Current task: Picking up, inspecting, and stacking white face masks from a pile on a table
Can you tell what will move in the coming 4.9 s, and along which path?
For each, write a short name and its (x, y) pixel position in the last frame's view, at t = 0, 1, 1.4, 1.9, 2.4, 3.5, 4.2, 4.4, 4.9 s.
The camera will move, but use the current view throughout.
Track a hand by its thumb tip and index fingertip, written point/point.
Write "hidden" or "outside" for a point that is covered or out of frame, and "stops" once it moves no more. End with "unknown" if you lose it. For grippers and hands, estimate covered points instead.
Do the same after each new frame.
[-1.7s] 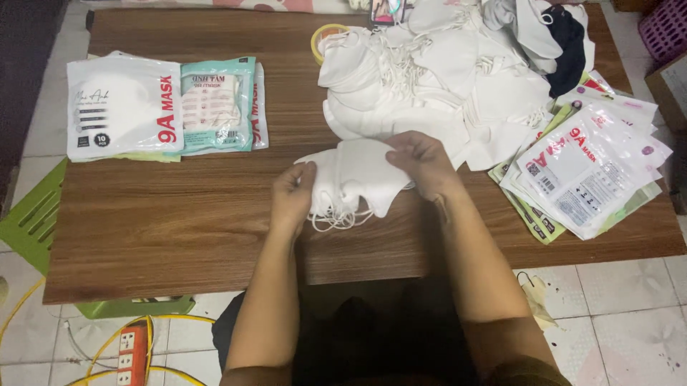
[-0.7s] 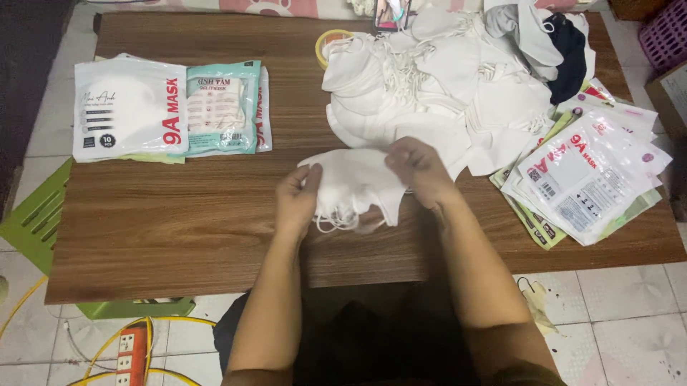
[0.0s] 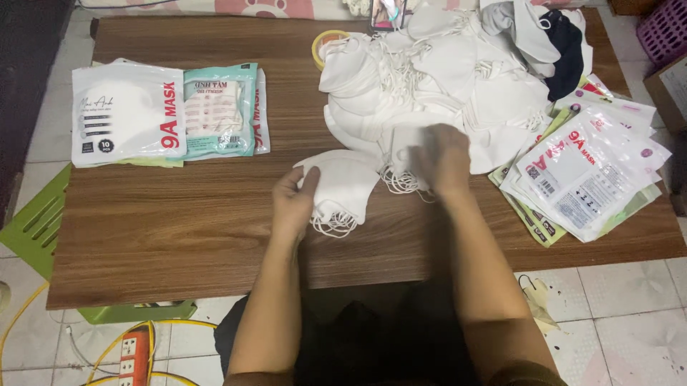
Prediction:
stack of white face masks: (339, 188) (339, 190) (331, 189) (348, 199) (337, 188) (339, 193) (351, 197) (330, 184) (337, 189)
white face mask: (410, 150) (410, 155) (415, 147) (357, 194) hidden hidden hidden hidden hidden
white face mask: hidden hidden hidden (425, 149) (411, 152) (368, 182) (356, 191) hidden hidden
left hand: (318, 169)/(321, 166) (320, 170)/(321, 168) (317, 170)/(318, 168) (333, 175)/(337, 175) (314, 166)/(318, 163) (323, 170)/(324, 168) (332, 176)/(331, 174) (316, 170)/(315, 164) (315, 171)/(315, 168)
right hand: (415, 147)/(423, 132) (431, 144)/(433, 138) (438, 129)/(440, 126) (364, 173)/(363, 164) (420, 153)/(433, 134) (373, 167)/(376, 155) (372, 168)/(372, 163) (417, 149)/(423, 141) (425, 149)/(433, 140)

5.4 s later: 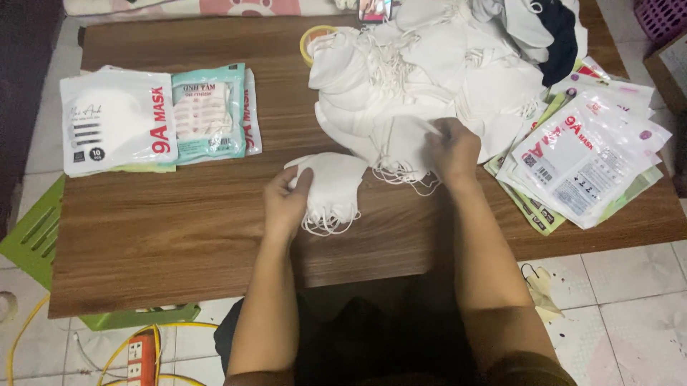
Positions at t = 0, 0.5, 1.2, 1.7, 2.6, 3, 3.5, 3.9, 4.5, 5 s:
stack of white face masks: (332, 190) (328, 188) (348, 196) (350, 191) (273, 149) (250, 164) (317, 169) (319, 173) (342, 189) (322, 176)
white face mask: (411, 146) (353, 163) (331, 198) hidden hidden hidden hidden hidden hidden hidden
white face mask: hidden hidden hidden hidden (350, 195) (340, 196) (405, 148) (405, 149) (354, 190) hidden
left hand: (311, 172)/(312, 168) (311, 169)/(312, 166) (325, 176)/(326, 173) (331, 171)/(331, 167) (236, 152)/(244, 136) (231, 166)/(237, 150) (297, 173)/(289, 149) (306, 178)/(308, 161) (332, 176)/(332, 171) (308, 168)/(309, 165)
right hand: (430, 136)/(435, 126) (405, 139)/(404, 129) (392, 142)/(391, 135) (430, 136)/(436, 129) (375, 159)/(380, 148) (345, 206)/(351, 176) (418, 151)/(425, 124) (424, 138)/(424, 127) (354, 174)/(357, 162) (413, 153)/(426, 126)

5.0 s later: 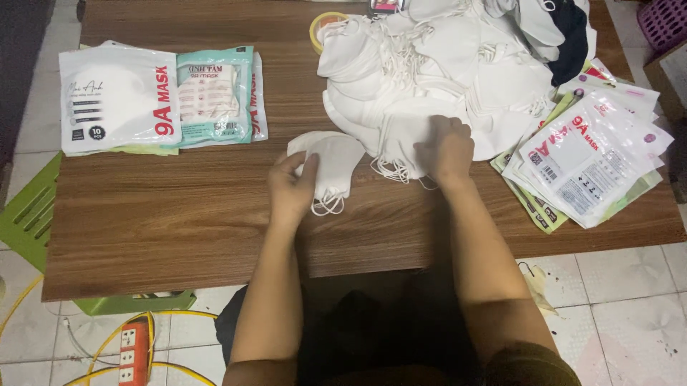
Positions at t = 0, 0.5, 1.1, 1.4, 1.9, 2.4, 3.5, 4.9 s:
stack of white face masks: (330, 166) (329, 167) (331, 171) (323, 168) (352, 183) (291, 144) (366, 189) (340, 172)
white face mask: (408, 142) (415, 139) (416, 138) (402, 144) (369, 183) (375, 197) (375, 192) hidden
white face mask: hidden hidden hidden hidden hidden (428, 134) (428, 134) (395, 149)
left hand: (316, 157)/(316, 155) (313, 157)/(315, 156) (317, 160)/(320, 160) (311, 158)/(313, 158) (339, 164)/(344, 164) (267, 144)/(275, 141) (355, 169)/(356, 171) (324, 156)/(327, 157)
right hand: (419, 147)/(434, 121) (435, 133)/(439, 122) (441, 125)/(440, 118) (422, 127)/(426, 118) (372, 165)/(372, 155) (377, 194)/(375, 186) (362, 174)/(366, 165) (405, 128)/(408, 121)

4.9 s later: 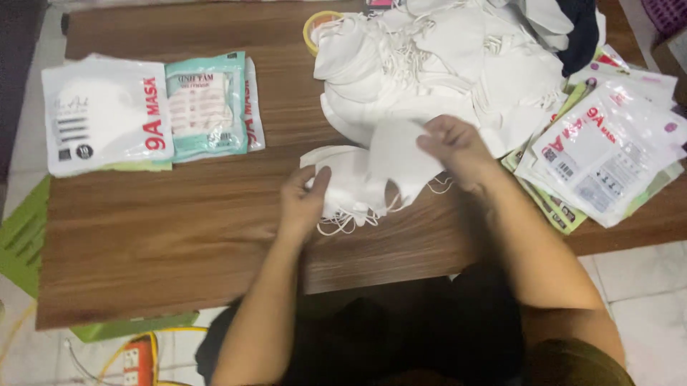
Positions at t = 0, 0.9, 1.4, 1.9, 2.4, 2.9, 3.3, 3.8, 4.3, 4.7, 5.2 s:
stack of white face masks: (343, 184) (379, 211) (369, 199) (373, 191) (380, 196) (384, 207) (378, 195) (371, 228) (375, 230) (374, 236) (373, 230)
left hand: (326, 169)/(329, 169) (364, 186)/(349, 166) (325, 185)/(341, 167) (323, 180)/(343, 162) (305, 181)/(356, 174) (373, 207)/(362, 178) (345, 184)/(327, 163) (350, 192)/(371, 176) (351, 180)/(367, 170) (354, 186)/(363, 172) (356, 182)/(377, 173)
right hand: (412, 135)/(415, 128) (392, 206)/(394, 180) (380, 217)/(386, 183) (372, 213)/(373, 176) (396, 176)/(394, 158) (408, 193)/(409, 144) (387, 197)/(386, 181) (398, 224)/(377, 200) (397, 219)/(385, 188) (385, 231)/(379, 205) (391, 215)/(384, 189)

